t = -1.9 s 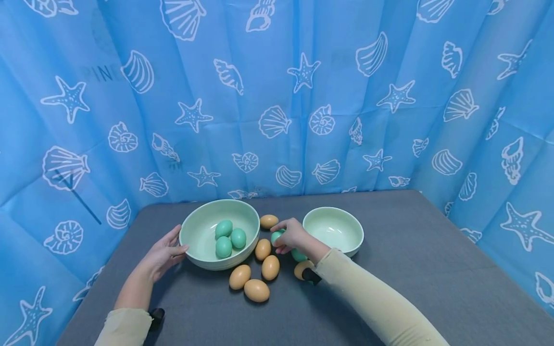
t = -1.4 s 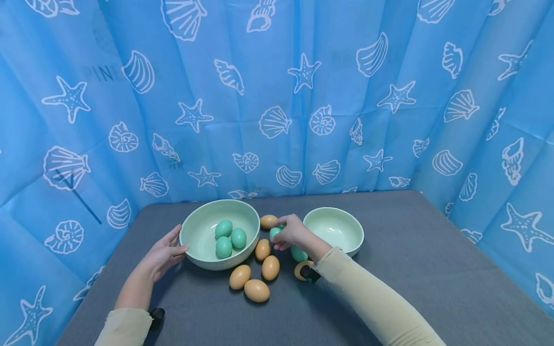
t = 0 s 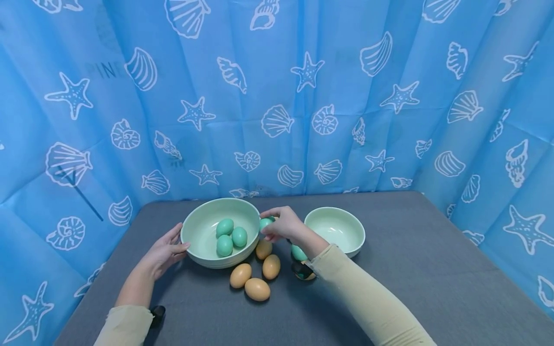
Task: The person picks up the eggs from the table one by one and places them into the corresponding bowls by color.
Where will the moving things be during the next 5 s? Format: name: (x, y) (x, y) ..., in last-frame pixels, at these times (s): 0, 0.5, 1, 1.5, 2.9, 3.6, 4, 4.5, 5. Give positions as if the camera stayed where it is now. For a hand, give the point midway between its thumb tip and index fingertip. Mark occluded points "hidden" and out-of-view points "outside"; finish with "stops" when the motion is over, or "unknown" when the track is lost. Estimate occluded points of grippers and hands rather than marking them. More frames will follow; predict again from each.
green egg: (266, 226) (252, 226) (238, 229) (232, 229) (225, 239) stops
right hand: (265, 224) (252, 225) (238, 229) (234, 228) (226, 239) (226, 235) (237, 219) (268, 212) (293, 223)

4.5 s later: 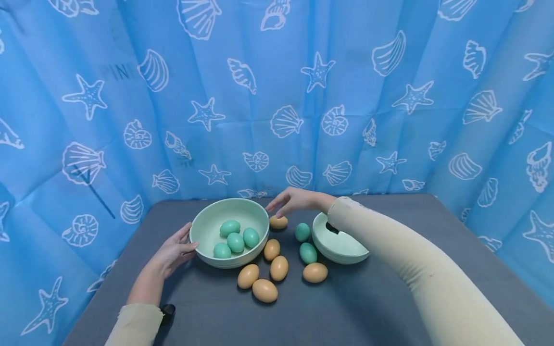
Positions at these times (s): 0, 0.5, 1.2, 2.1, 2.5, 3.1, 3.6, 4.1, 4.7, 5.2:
green egg: (302, 232) (302, 232) (301, 234) (295, 224) (294, 219) (281, 215) (261, 218) (249, 226) (244, 239) (242, 247)
right hand: (276, 213) (301, 224) (305, 233) (301, 223) (302, 217) (288, 214) (268, 217) (256, 225) (247, 238) (245, 247)

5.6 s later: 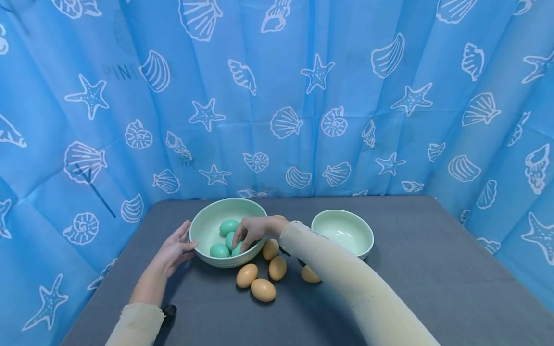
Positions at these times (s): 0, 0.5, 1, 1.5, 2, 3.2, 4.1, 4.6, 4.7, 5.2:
green egg: (306, 254) (306, 254) (306, 254) (306, 254) (306, 254) (304, 253) (293, 247) (289, 242) (288, 240) (282, 230)
right hand: (242, 251) (243, 249) (248, 236) (266, 226) (285, 236) (300, 255) (296, 250) (290, 243) (289, 240) (284, 228)

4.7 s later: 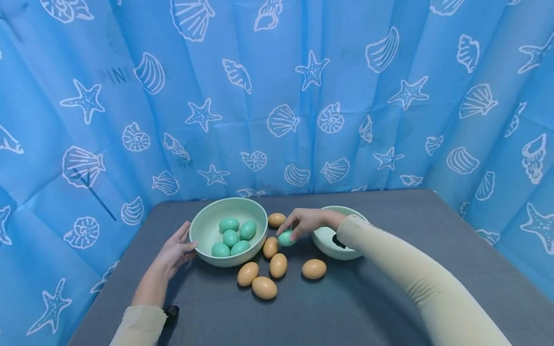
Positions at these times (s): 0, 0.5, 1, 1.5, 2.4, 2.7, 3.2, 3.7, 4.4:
green egg: (287, 237) (281, 228) (272, 223) (258, 224) (249, 239) (247, 243) stops
right hand: (288, 238) (283, 226) (274, 221) (261, 222) (252, 239) (250, 244) (246, 249) (244, 243) (301, 212)

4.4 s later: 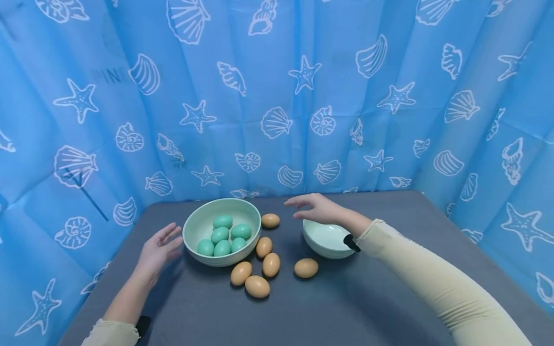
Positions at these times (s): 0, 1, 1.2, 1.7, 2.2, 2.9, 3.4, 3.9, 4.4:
brown egg: (270, 221) (270, 221) (270, 221) (270, 221) (270, 221) (278, 218) (283, 224) (286, 225) (291, 219)
left hand: (183, 230) (242, 212) (257, 211) (280, 208) (283, 210) (282, 218) (291, 223) (296, 224) (299, 216)
right hand: (293, 211) (361, 219) (363, 219) stops

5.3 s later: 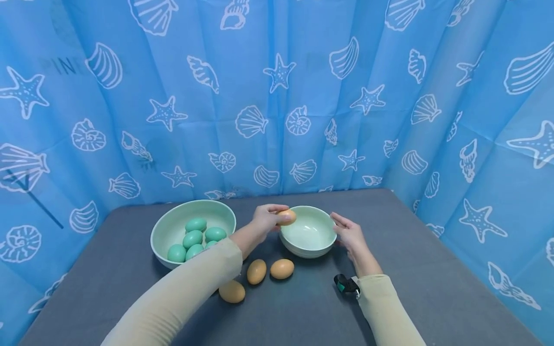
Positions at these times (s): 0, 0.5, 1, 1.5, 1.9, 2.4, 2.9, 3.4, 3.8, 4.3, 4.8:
brown egg: (287, 217) (302, 223) (313, 226) (316, 235) (316, 236) (315, 236) (310, 233) stops
left hand: (295, 213) (310, 217) (322, 222) (326, 230) (327, 233) (324, 231) (313, 224) (289, 227) (265, 237) (254, 247) (245, 255)

